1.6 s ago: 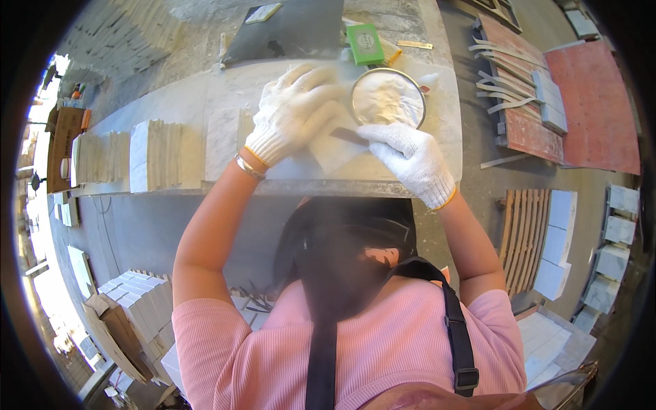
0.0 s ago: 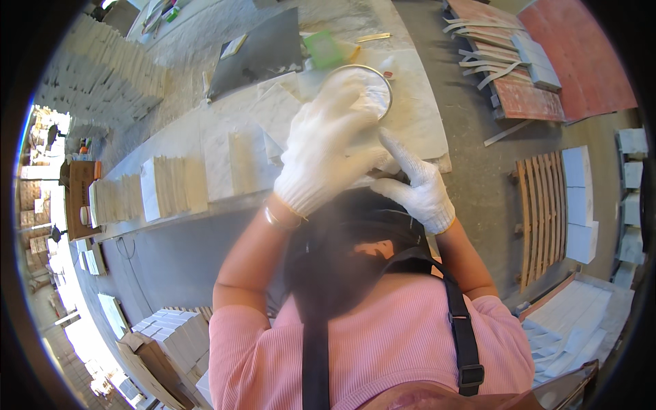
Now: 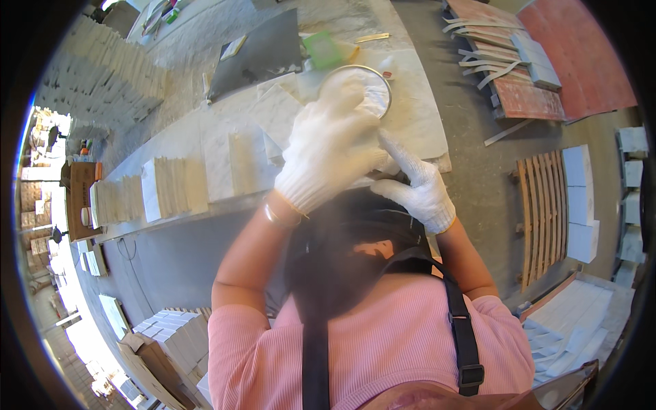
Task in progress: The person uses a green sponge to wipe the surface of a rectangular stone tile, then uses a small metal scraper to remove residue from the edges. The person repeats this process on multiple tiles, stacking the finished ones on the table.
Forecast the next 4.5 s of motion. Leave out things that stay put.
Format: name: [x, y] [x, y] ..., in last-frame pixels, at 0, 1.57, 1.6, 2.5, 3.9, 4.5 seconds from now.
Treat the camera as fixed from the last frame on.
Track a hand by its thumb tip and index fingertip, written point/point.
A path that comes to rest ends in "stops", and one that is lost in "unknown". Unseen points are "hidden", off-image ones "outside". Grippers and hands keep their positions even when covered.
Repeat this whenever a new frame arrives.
rectangular white stone tile: [323, 152] [290, 138] [291, 138] [288, 139] [292, 136] [293, 136]
small metal scraper: hidden [315, 124] [315, 125] [318, 136] [315, 144] [380, 138]
left hand: [375, 155]/[374, 124] [296, 112]/[294, 89] [296, 113]/[294, 89] [293, 111]/[294, 90] [304, 107]/[300, 87] [307, 177]/[296, 127]
right hand: [379, 188]/[380, 132] [324, 128]/[310, 119] [326, 133]/[312, 124] [330, 142]/[313, 132] [335, 148]/[325, 135] [386, 159]/[382, 138]

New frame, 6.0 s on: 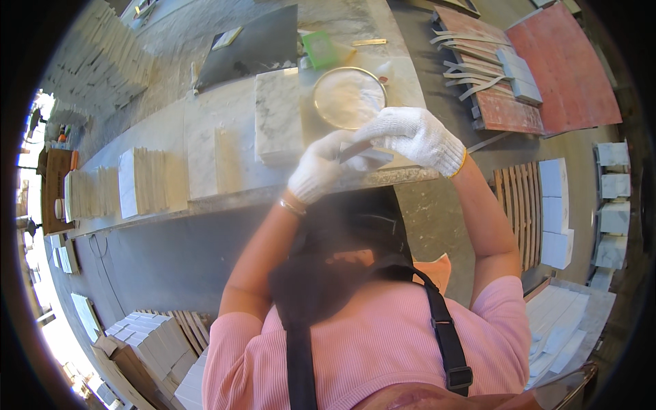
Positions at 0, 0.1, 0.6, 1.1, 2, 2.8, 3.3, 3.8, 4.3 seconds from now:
small metal scraper: [356, 150] [352, 152] [373, 163] [371, 154] [376, 147] [385, 145] [398, 137] [381, 149] [435, 139]
left hand: [364, 160]/[363, 139] [362, 160]/[363, 139] [360, 163]/[365, 159] [369, 160]/[369, 151] [367, 163]/[365, 145] [364, 169]/[368, 148] [363, 165]/[365, 145] [366, 168]/[365, 149] [382, 162]/[369, 124]
right hand: [377, 144]/[361, 134] [372, 145]/[356, 139] [396, 157]/[375, 151] [398, 149]/[375, 145] [398, 156]/[383, 138] [402, 166]/[392, 138] [412, 159]/[405, 132] [394, 168]/[386, 143] [436, 156]/[434, 137]

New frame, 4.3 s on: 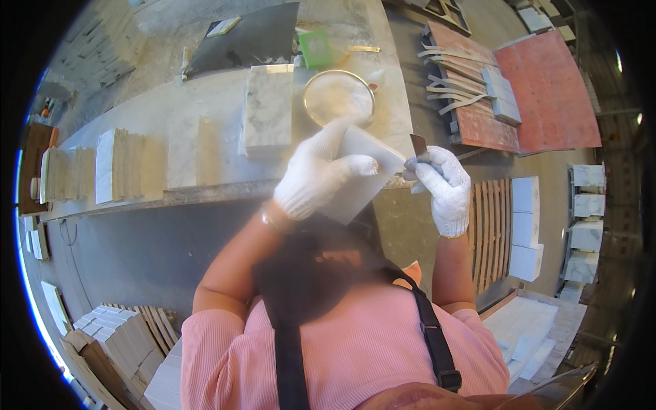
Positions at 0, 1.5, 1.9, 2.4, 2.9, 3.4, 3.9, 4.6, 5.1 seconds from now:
rectangular white stone tile: [354, 172] [277, 124] [272, 120] stops
small metal scraper: [420, 149] [320, 129] [324, 128] [322, 127] [326, 128] [347, 137] [397, 171] [381, 180] [351, 110]
left hand: [369, 166]/[359, 128] [285, 152]/[287, 97] [283, 150]/[286, 93] [284, 150]/[286, 95] [283, 146]/[285, 93] [307, 160]/[290, 93] [363, 162]/[356, 106] [357, 188]/[353, 180] [291, 150]/[285, 95]
right hand: [420, 165]/[419, 147] [329, 141]/[320, 116] [334, 140]/[326, 117] [329, 141]/[321, 118] [329, 143]/[322, 119] [351, 165]/[351, 124] [396, 198]/[406, 159] [391, 197]/[389, 169] [355, 119]/[351, 103]

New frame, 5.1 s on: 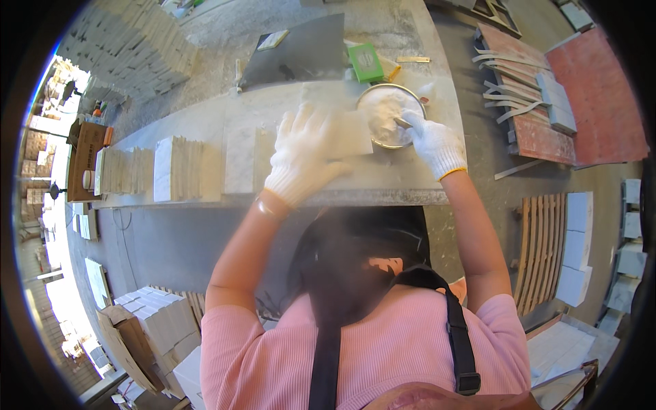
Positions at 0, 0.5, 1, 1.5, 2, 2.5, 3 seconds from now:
rectangular white stone tile: [324, 137] [329, 152] [370, 218] [359, 211] [324, 151] stops
green sponge block: [365, 63] [365, 63] [365, 63] [365, 63] [365, 63] [361, 58] [397, 110]
left hand: [343, 164]/[336, 112] [350, 187]/[330, 115] [353, 194]/[388, 186] [355, 181]/[370, 175] [319, 137]/[321, 128] [342, 168]/[338, 120] [340, 178]/[341, 124]
right hand: [407, 132]/[404, 116] [392, 149]/[400, 93] [409, 146]/[408, 119] [389, 168]/[383, 146] [361, 146]/[362, 126] [351, 72]/[362, 52] [403, 119]/[407, 84]

